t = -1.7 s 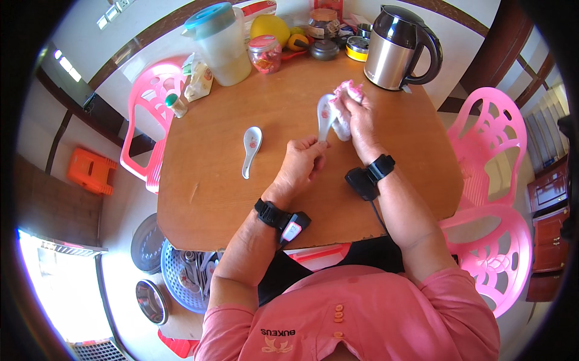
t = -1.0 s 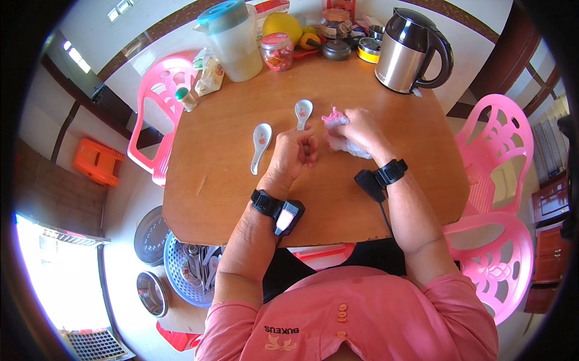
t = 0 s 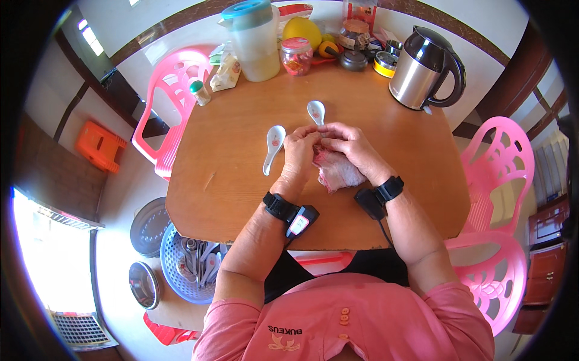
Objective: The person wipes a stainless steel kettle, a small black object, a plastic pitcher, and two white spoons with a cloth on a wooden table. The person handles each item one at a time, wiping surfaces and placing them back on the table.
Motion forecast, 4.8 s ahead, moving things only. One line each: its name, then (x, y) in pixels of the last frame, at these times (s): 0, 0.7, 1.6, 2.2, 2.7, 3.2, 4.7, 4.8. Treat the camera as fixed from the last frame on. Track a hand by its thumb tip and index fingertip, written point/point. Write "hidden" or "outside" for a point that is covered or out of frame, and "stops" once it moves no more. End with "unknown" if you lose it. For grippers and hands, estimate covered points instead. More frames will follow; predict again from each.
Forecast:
white and pink cloth: (337, 171) (337, 171) (337, 171) (320, 153) (320, 149) (337, 144) (339, 132) (342, 133)
small white ceramic spoon: (318, 116) (327, 104) (362, 95) stops
large white ceramic spoon: (273, 147) (273, 147) (273, 147) (273, 147) (276, 127) (288, 106) (350, 105) (353, 106)
left hand: (317, 132)/(319, 126) (309, 127)/(307, 117) (278, 146)/(262, 139) (262, 133)/(244, 118) (268, 140)/(254, 127) (262, 117)/(258, 105) (327, 134)/(333, 134) (330, 136)/(335, 136)
right hand: (324, 140)/(317, 131) (341, 124)/(337, 113) (369, 108)/(370, 106) (324, 170)/(320, 158) (314, 154)/(319, 150) (339, 122)/(336, 125) (332, 124)/(338, 113) (334, 124)/(345, 107)

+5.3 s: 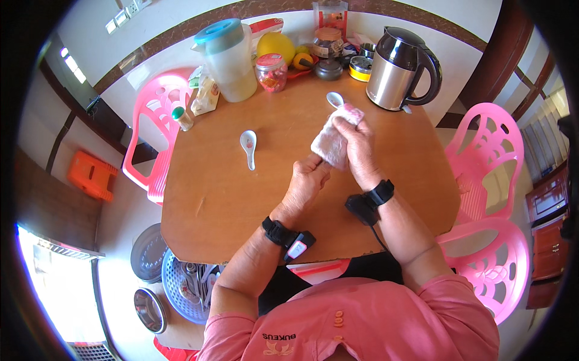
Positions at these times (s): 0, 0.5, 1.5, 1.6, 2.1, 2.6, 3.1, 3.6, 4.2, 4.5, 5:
white and pink cloth: (334, 138) (331, 144) (321, 139) (327, 137) (324, 143) (332, 144) (323, 170) (318, 167) (313, 169) (314, 172) (314, 182)
large white ceramic spoon: (329, 147) hidden hidden hidden hidden (343, 154) (336, 179) (332, 174) (332, 179) (334, 181) (334, 184)
left hand: (329, 163)/(332, 167) (333, 166)/(335, 169) (326, 163)/(329, 168) (330, 163)/(332, 169) (333, 170)/(334, 171) (324, 163)/(324, 171) (305, 147)/(305, 143) (300, 145)/(305, 146) (294, 147)/(300, 142) (294, 146)/(300, 147) (301, 151)/(306, 153)
right hand: (336, 119)/(336, 110) (330, 124)/(328, 114) (323, 127)/(320, 130) (331, 122)/(322, 119) (318, 135)/(313, 124) (334, 116)/(322, 131) (308, 155)/(303, 156) (304, 147)/(303, 157) (301, 152)/(298, 151) (301, 151)/(298, 150) (300, 158)/(297, 150)

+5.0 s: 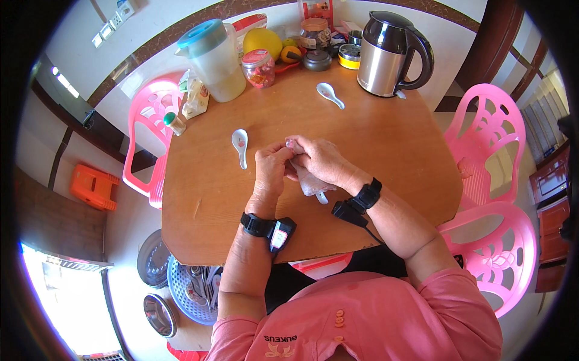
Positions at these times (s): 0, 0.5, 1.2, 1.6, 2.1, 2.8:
white and pink cloth: (309, 176) (311, 175) (310, 172) (320, 168) (317, 172) (308, 173)
large white ceramic spoon: (313, 182) (281, 147) (283, 146) (280, 148) (286, 151) (288, 152)
left hand: (292, 145)/(299, 147) (265, 141)/(268, 134) (281, 139)/(285, 140) (265, 138)/(269, 136) (291, 145)/(294, 146) (291, 144)/(296, 146)
right hand: (292, 153)/(289, 145) (297, 159)/(288, 145) (290, 151)/(300, 146) (299, 153)/(293, 144) (298, 150)/(304, 130) (295, 159)/(301, 152)

